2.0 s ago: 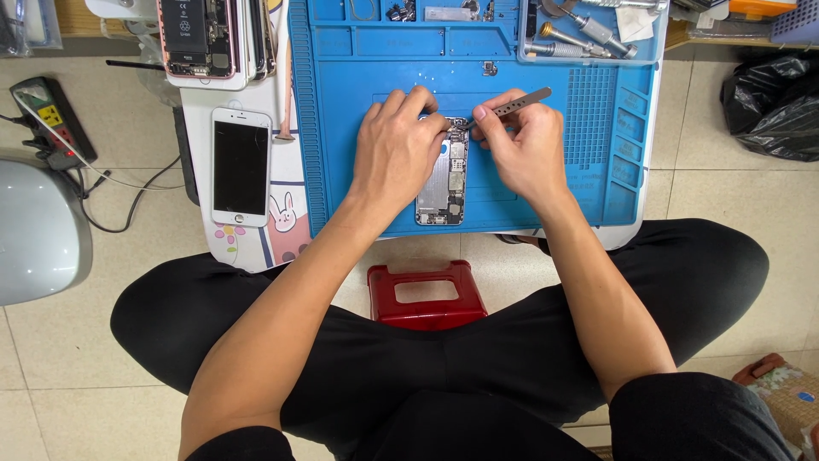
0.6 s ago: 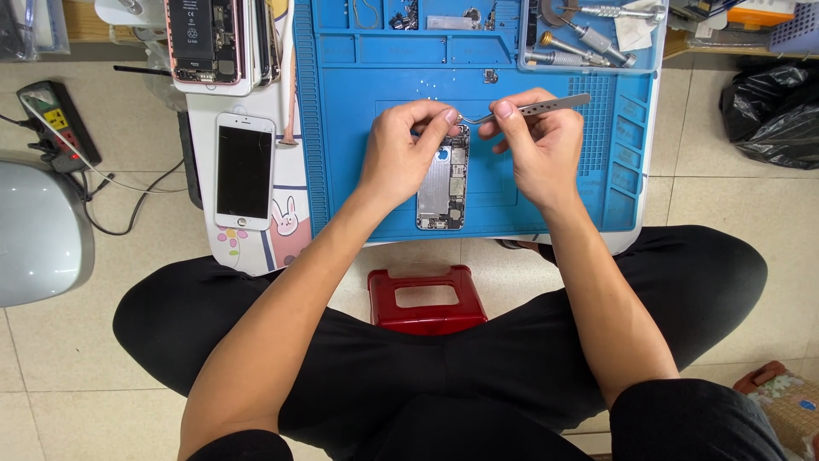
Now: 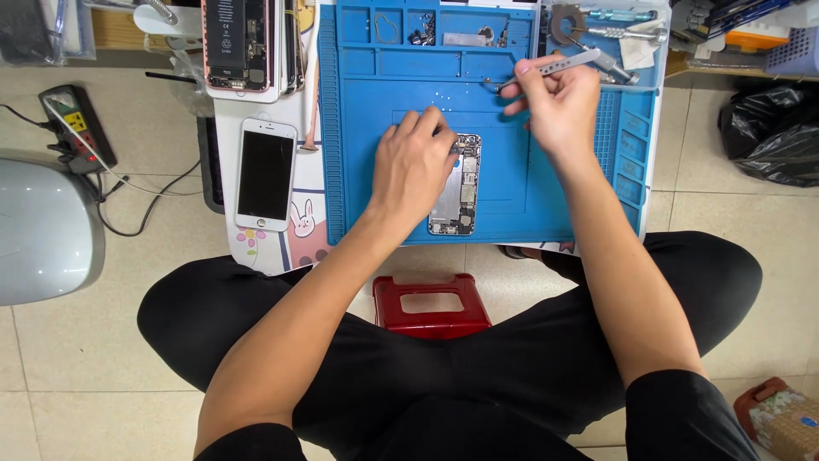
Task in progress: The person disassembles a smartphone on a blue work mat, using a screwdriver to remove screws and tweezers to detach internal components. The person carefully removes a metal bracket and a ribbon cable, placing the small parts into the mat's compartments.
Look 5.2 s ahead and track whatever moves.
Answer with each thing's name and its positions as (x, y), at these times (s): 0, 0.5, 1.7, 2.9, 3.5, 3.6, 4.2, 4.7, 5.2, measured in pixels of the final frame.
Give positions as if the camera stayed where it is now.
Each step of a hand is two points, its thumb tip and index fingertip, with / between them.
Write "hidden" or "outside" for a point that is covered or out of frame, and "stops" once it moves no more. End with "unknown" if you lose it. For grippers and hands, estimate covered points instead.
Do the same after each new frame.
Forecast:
curved metal tweezers: (544, 70) (530, 78) (511, 138) (498, 136) stops
right hand: (521, 60)/(512, 79) (506, 69)/(500, 87) (489, 138)/(493, 136) (481, 137)/(483, 138) stops

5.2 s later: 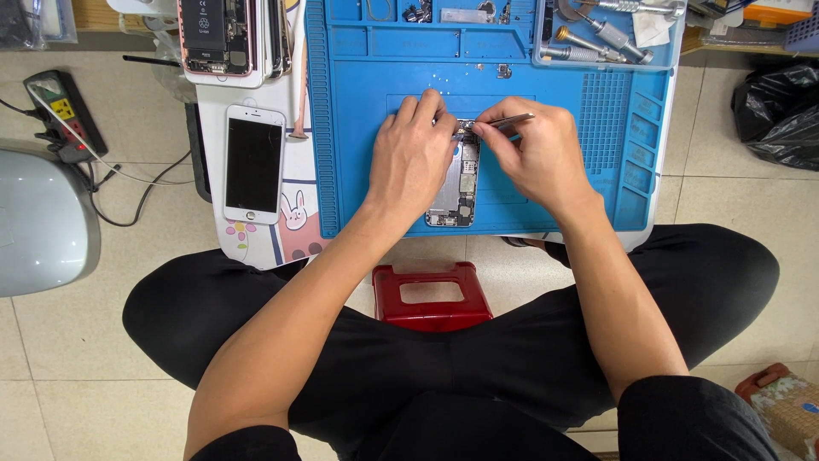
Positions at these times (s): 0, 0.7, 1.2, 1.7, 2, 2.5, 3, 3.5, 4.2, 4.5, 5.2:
curved metal tweezers: (498, 123) (496, 125) (496, 126) (532, 85) (523, 83) (521, 82) (535, 136) (514, 155) (524, 125) (526, 122) (490, 169)
left hand: (449, 144)/(448, 136) (450, 144)/(448, 136) (448, 144)/(446, 137) (451, 139)/(445, 127) (449, 139)/(444, 129) (447, 135)/(445, 129) (447, 125)/(444, 127) (437, 123)/(445, 121) (453, 119)/(446, 124) (457, 143)/(458, 125) (449, 129)/(455, 139)
right hand: (482, 124)/(482, 124) (479, 126)/(480, 126) (479, 126)/(480, 126) (512, 75)/(507, 82) (503, 75)/(499, 82) (500, 74)/(497, 78) (517, 130)/(506, 127) (499, 157)/(497, 146) (479, 138)/(496, 121) (481, 137)/(502, 121) (460, 209)/(485, 196)

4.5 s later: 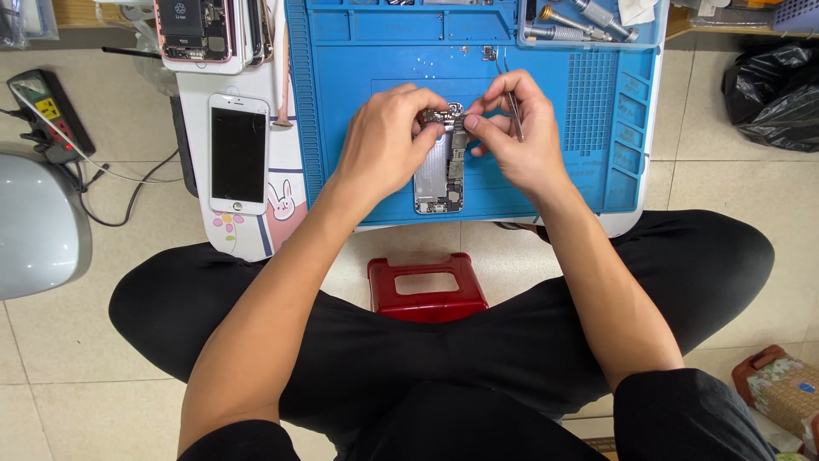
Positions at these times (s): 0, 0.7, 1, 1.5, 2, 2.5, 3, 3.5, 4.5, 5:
curved metal tweezers: (512, 102) (477, 152) (480, 159) (475, 159) (517, 124) (530, 126) (574, 108) (531, 99) (535, 88) (538, 87)
L-shaped logic board: (457, 147) (451, 144) (455, 143) (454, 145) (466, 121) (472, 118) (524, 105) (507, 119) (514, 123) (514, 123)
small dark ribbon cable: hidden hidden hidden hidden hidden hidden hidden (438, 111) (429, 108) (399, 78)
left hand: (443, 126)/(443, 107) (435, 112)/(441, 122) (456, 129)/(448, 117) (448, 129)/(444, 115) (450, 109)/(459, 100) (446, 108)/(463, 116) (433, 97)/(447, 93) (425, 116)/(438, 103) (421, 118)/(433, 107) (386, 88)/(395, 78)
right hand: (467, 119)/(488, 102) (449, 194)/(473, 179) (466, 190)/(475, 178) (476, 187)/(475, 183) (464, 143)/(491, 134) (483, 134)/(504, 149) (519, 115)/(547, 98) (506, 135)/(510, 101) (508, 119)/(521, 100) (510, 120)/(521, 100)

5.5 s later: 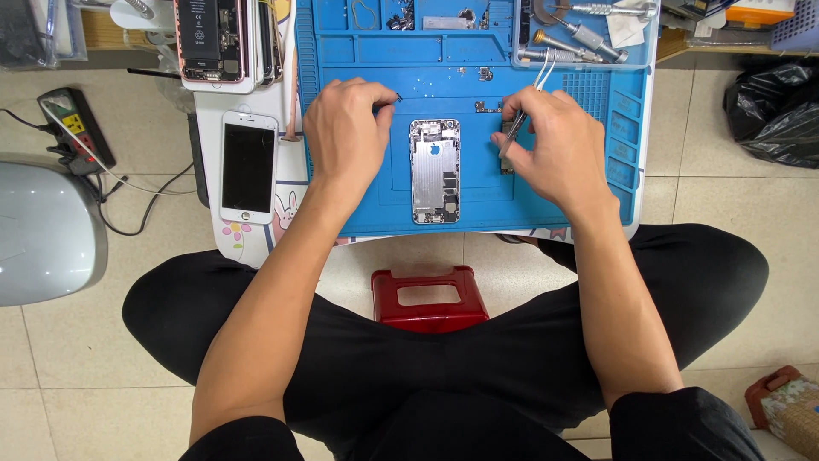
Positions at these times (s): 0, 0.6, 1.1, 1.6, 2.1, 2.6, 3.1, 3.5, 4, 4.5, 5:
curved metal tweezers: (525, 108) (515, 129) (464, 160) (460, 167) (465, 154) (498, 128) (532, 111) (532, 111) (525, 115) (549, 94) (601, 98)
small black and silver shield plate: (449, 183) (449, 183) (449, 179) (449, 178) (449, 181) (451, 146) (403, 98) (420, 104) (417, 106) (418, 107) hidden
small dark ribbon cable: (399, 99) (386, 109) hidden hidden hidden (386, 107) stops
left hand: (387, 107)/(394, 97) (365, 106)/(382, 103) (375, 108)/(384, 109) (415, 159)/(418, 135) (417, 166)/(421, 134) (442, 156)/(446, 147) (408, 108)/(406, 89) (416, 105)/(415, 96) (417, 105)/(416, 96) (415, 103)/(411, 99) (431, 155)/(433, 134)
right hand: (497, 139)/(510, 123) (490, 128)/(488, 131) (451, 180)/(453, 168) (451, 182)/(450, 171) (455, 178)/(449, 164) (460, 144)/(475, 134) (484, 122)/(505, 114) (483, 124)/(504, 115) (479, 127)/(498, 119) (486, 133)/(524, 74) (584, 114)/(589, 84)

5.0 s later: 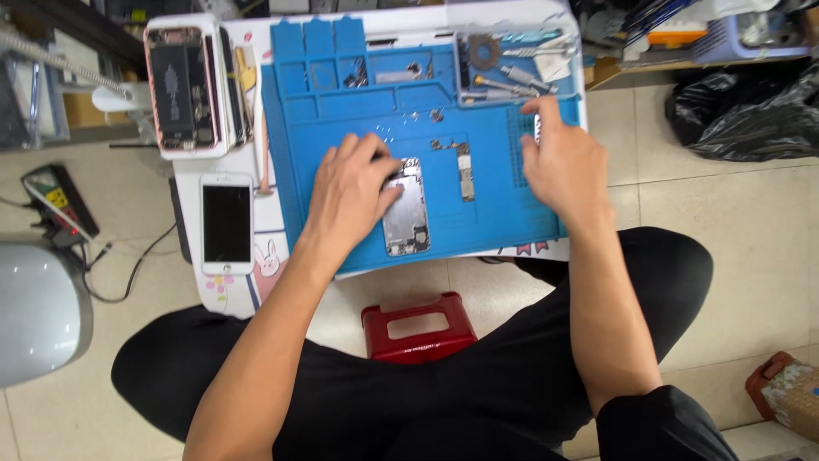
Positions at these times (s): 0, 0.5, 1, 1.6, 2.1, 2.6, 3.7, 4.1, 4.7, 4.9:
curved metal tweezers: (537, 125) (525, 129) (513, 132) stops
opened silver phone chassis: (404, 207) (404, 207) (404, 207) (404, 207) (404, 207) (404, 207) (408, 213) (397, 208) (391, 192) (407, 195)
grey precision screwdriver: (518, 76) (518, 76) (518, 76) (521, 72) (519, 71) (521, 73) (501, 129) (497, 130) (458, 148) (454, 155)
left hand: (397, 191)/(397, 171) (393, 181)/(391, 174) (393, 174)/(389, 169) (393, 173)/(387, 171) (390, 173)/(385, 170) (391, 173)/(391, 172) (413, 181)/(418, 191) (386, 177)/(396, 181) (386, 174)/(383, 166) (415, 220)/(413, 174)
right hand: (526, 140)/(527, 115) (523, 147)/(526, 131) (560, 82)/(557, 83) (524, 73)/(533, 71) (524, 79)/(535, 68) (525, 77)/(534, 69) (498, 126)/(503, 119) (498, 119)/(498, 122) (451, 151)/(451, 149) (443, 163)/(446, 154)

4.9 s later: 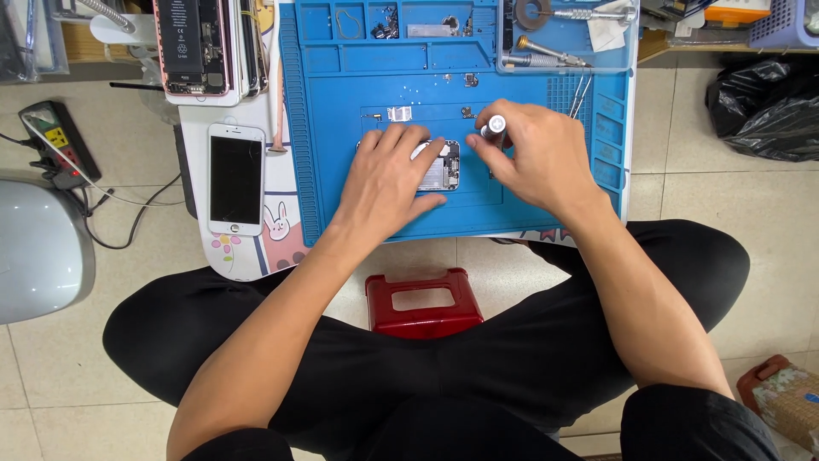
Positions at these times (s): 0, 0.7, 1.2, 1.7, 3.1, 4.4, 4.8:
grey precision screwdriver: (491, 129) (457, 128) (451, 139) (436, 136) (436, 135) (443, 135) (444, 134)
right hand: (476, 136)/(480, 127) (445, 134)/(443, 125) (436, 140)/(443, 130) (433, 123)/(441, 120) (444, 128)/(439, 118) (449, 135)/(440, 122) (454, 142)/(439, 126)

